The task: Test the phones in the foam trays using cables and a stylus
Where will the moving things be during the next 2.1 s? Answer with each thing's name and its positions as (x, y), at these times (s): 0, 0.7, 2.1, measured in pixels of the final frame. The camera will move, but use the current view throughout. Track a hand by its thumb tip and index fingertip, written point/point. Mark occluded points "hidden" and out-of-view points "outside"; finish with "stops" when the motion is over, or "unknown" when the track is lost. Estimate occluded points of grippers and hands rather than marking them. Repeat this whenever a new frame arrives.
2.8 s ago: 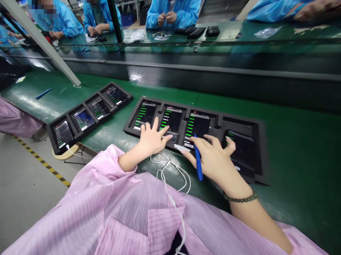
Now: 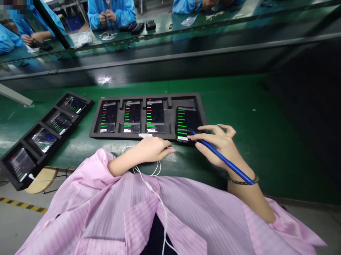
blue stylus: (223, 158) (215, 145) (219, 142)
left hand: (174, 151)/(169, 150) (147, 133)/(148, 132) (94, 126)/(91, 122)
right hand: (195, 141)/(188, 142) (190, 138)/(197, 127) (199, 128)/(199, 129)

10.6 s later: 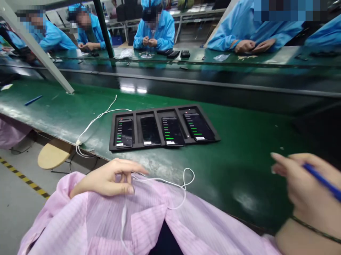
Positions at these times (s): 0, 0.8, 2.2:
blue stylus: (323, 181) (192, 160) (180, 142)
white earphone cable: (160, 184) (155, 192) (155, 192)
left hand: (139, 195)/(147, 177) (150, 151)/(146, 139) (111, 128)/(115, 127)
right hand: (261, 146)/(274, 162) (175, 152)/(181, 137) (165, 135)/(172, 132)

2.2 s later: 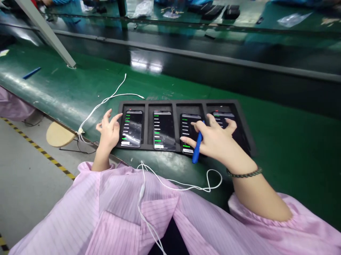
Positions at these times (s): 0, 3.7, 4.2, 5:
blue stylus: (198, 145) (173, 183) (189, 157) (147, 114)
white earphone cable: (165, 183) (165, 183) (134, 179) (143, 175)
left hand: (116, 120)/(121, 116) (158, 194)/(166, 192) outside (133, 147)/(126, 152)
right hand: (181, 135)/(189, 130) (146, 181)/(161, 176) (142, 143)/(148, 133) (133, 109)/(142, 110)

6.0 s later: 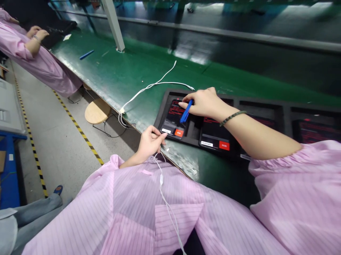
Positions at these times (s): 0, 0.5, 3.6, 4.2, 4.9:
blue stylus: (186, 112) (184, 113) (216, 185) (217, 166) (194, 154)
white earphone cable: (161, 172) (162, 174) hidden (142, 186) (144, 175)
left hand: (171, 131)/(157, 134) (163, 135)/(161, 146) unknown
right hand: (177, 104)/(182, 105) (180, 104)/(181, 105) (184, 157)/(175, 157) (182, 141)/(178, 140) (175, 135)/(177, 132)

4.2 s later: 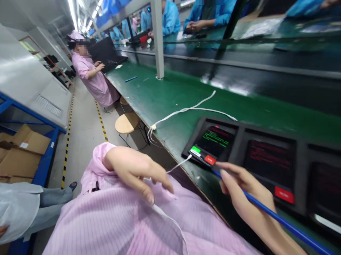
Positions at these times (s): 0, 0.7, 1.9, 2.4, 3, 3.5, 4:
blue stylus: (272, 215) (234, 190) (241, 179) (248, 185) (276, 199) (268, 194) (269, 195)
white earphone cable: (165, 205) (164, 195) (166, 186) stops
left hand: (152, 206)/(167, 206) (190, 159)/(182, 167) (194, 163)/(184, 167) stops
right hand: (220, 169)/(214, 168) (209, 161)/(212, 159) (224, 161)/(213, 151) (221, 158)/(210, 152) (219, 165)/(229, 176) (215, 164)/(223, 176) (217, 165)/(223, 176)

